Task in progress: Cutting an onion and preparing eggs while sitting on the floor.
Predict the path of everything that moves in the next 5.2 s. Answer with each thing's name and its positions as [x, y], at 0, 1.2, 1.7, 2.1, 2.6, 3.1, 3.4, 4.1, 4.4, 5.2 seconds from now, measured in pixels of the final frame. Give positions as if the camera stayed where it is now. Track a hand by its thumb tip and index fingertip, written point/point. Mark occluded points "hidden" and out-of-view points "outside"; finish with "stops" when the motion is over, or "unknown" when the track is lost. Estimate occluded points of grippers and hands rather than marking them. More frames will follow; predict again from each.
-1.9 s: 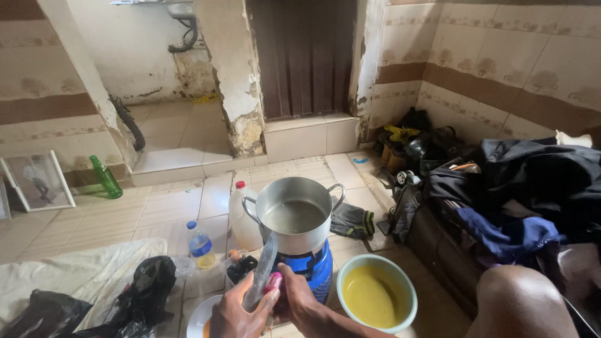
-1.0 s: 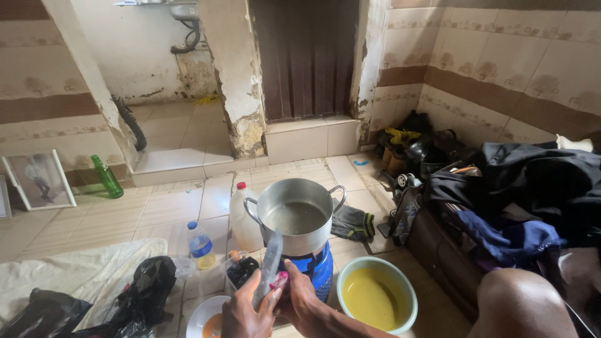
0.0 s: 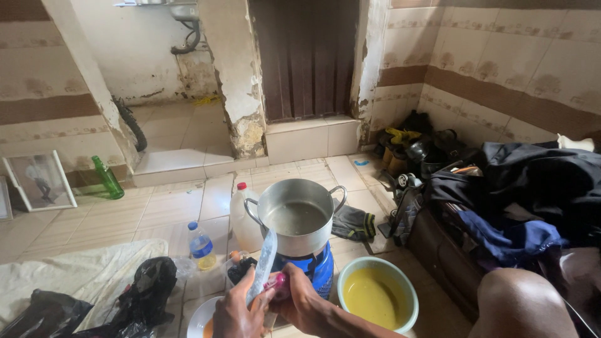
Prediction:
red-handled kitchen knife: [261, 276] [260, 266] [265, 270] [260, 269] [266, 271] [265, 271] [266, 266] [268, 266] [260, 264] [257, 255]
red onion: [277, 284] [276, 283] [279, 281] [275, 284] [279, 279] [277, 278] [276, 281] [276, 282] [266, 283] [260, 274]
left hand: [271, 289]/[254, 265] [261, 280]/[256, 261] [267, 285]/[261, 270] [260, 282]/[257, 260] [268, 288]/[261, 271] [269, 287]/[257, 272] [270, 287]/[259, 263] [271, 284]/[262, 266] [259, 280]/[252, 264] [264, 275]/[248, 253]
right hand: [283, 270]/[266, 278] [285, 258]/[264, 273] [295, 258]/[271, 270] [276, 265]/[262, 277] [285, 265]/[276, 270] [288, 265]/[273, 271] [280, 274]/[272, 272] [282, 272]/[272, 271] [273, 263]/[257, 280] [268, 257]/[261, 261]

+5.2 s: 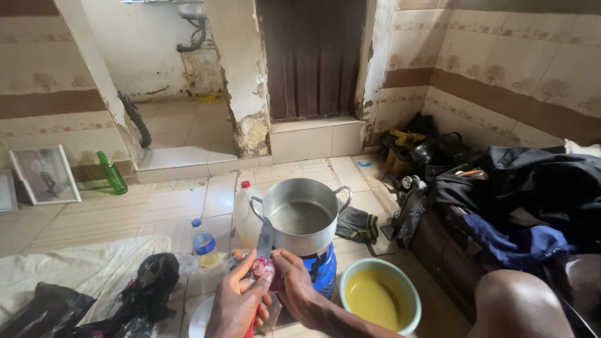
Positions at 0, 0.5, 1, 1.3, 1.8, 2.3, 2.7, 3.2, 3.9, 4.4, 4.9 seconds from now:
red-handled kitchen knife: [263, 253] [260, 268] [259, 271] [263, 265] [259, 272] [254, 270] [245, 270] [246, 268] [268, 266] [276, 260] [272, 259]
red onion: [266, 272] [281, 276] [281, 280] [281, 279] [278, 285] [277, 281] [270, 282] [266, 277] [291, 269] stops
left hand: [270, 273]/[254, 251] [252, 280]/[250, 287] [257, 282]/[252, 285] [261, 274]/[268, 279] [270, 289]/[271, 286] [266, 283]/[265, 272] [261, 280]/[257, 283] [256, 277]/[258, 282] [275, 278]/[276, 284] [279, 274]/[279, 285] [270, 277]/[270, 280]
right hand: [274, 255]/[267, 259] [285, 260]/[277, 261] [280, 263]/[276, 264] [290, 251]/[274, 269] [293, 249]/[275, 269] [274, 254]/[262, 257] [273, 266]/[258, 271] [274, 270]/[261, 265] [299, 245]/[273, 266] [296, 239]/[281, 263] [296, 248]/[280, 253]

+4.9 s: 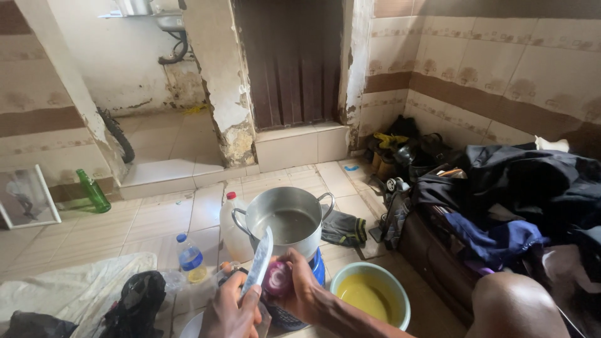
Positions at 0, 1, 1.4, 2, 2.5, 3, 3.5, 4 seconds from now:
red-handled kitchen knife: [257, 269] [264, 273] [265, 275] [268, 276] [268, 277] [270, 277] [270, 276] [257, 276]
red onion: [277, 279] [279, 287] [279, 286] [282, 289] [278, 296] [275, 299] [272, 298] [267, 290]
left hand: [255, 287]/[257, 291] [258, 290]/[261, 287] [260, 293]/[258, 294] [266, 293]/[263, 306] [266, 296]/[261, 313] [265, 297]/[263, 312] [266, 296]/[266, 315] [256, 275]/[265, 294]
right hand: [281, 257]/[266, 263] [281, 264]/[267, 277] [284, 266]/[272, 277] [288, 267]/[273, 278] [281, 277]/[269, 290] [284, 279]/[271, 290] [283, 278]/[271, 291] [277, 254]/[262, 282]

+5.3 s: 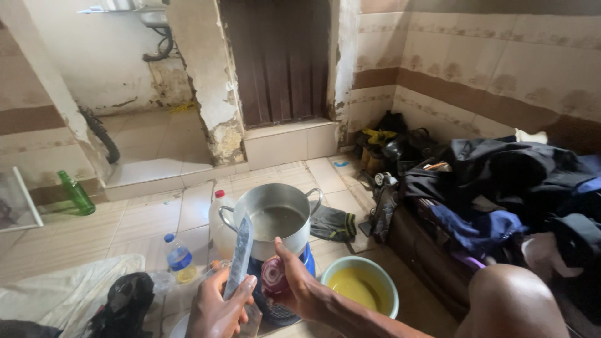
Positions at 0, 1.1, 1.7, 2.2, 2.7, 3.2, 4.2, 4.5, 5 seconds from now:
red-handled kitchen knife: [238, 268] [285, 200] [290, 202] [292, 215] [301, 206] [303, 207] [301, 222] stops
red onion: [273, 276] [308, 212] [310, 211] [338, 215] [353, 206] [354, 204] [379, 203] [371, 216] [366, 245]
pale green plastic basin: [361, 290] [361, 290] [361, 290] [361, 290] [361, 290] [361, 290] [361, 290] [361, 290] [366, 304]
left hand: [253, 278]/[248, 283] [289, 210]/[283, 219] [296, 211]/[293, 214] [300, 226]/[294, 219] [302, 218]/[294, 213] [305, 219]/[295, 215] [386, 197]/[383, 194] [384, 217]/[373, 213] [381, 248]/[365, 248]
right hand: [280, 239]/[264, 267] [311, 176]/[294, 203] [315, 178]/[302, 207] [330, 202]/[333, 207] [341, 202]/[343, 202] [341, 195]/[347, 205] [387, 181]/[368, 205] [401, 194]/[373, 221] [387, 268]/[381, 269]

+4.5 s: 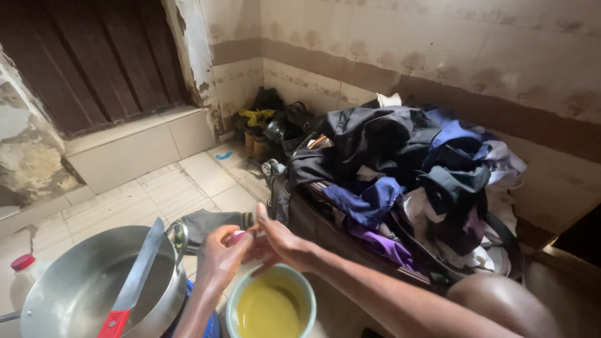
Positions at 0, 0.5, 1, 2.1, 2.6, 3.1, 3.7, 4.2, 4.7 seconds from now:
red onion: [237, 237] [245, 263] [248, 274] [244, 282] [243, 262] [245, 280] [246, 280] [248, 284] [255, 287]
pale green plastic basin: [271, 304] [268, 312] [269, 313] [263, 309] [256, 250] [259, 255] [247, 263] [257, 260] [253, 257]
left hand: [250, 235]/[240, 229] [261, 261]/[246, 266] [264, 273]/[248, 279] [258, 284]/[245, 286] [260, 269]/[243, 252] [249, 299]/[243, 243] [247, 289]/[247, 270] [254, 307]/[249, 267] [262, 285]/[248, 259]
right hand: [261, 205]/[239, 243] [276, 275]/[270, 278] [287, 302]/[279, 288] [288, 273]/[292, 272] [292, 208]/[289, 212] [309, 211]/[303, 214] [304, 218]/[300, 225] [312, 221]/[307, 229] [308, 217]/[308, 231]

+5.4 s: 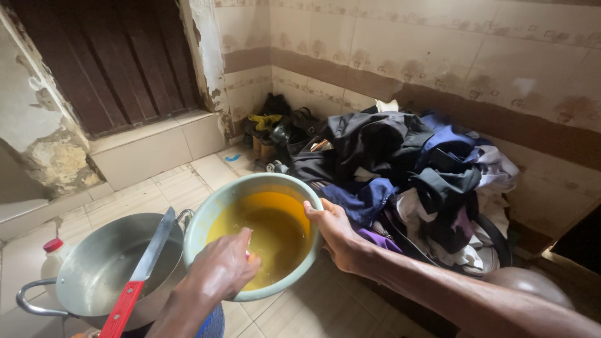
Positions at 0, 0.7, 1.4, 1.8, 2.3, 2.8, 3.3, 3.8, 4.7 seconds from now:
red onion: [248, 255] [247, 262] [255, 260] [250, 259] [252, 263] [259, 254] [254, 264] stops
left hand: [254, 256]/[244, 243] [241, 265]/[250, 249] [273, 254]/[251, 256] [255, 282]/[252, 232] [249, 273]/[253, 251] [266, 261]/[263, 246] [263, 282]/[257, 254] [260, 283]/[254, 257] [265, 263]/[259, 250]

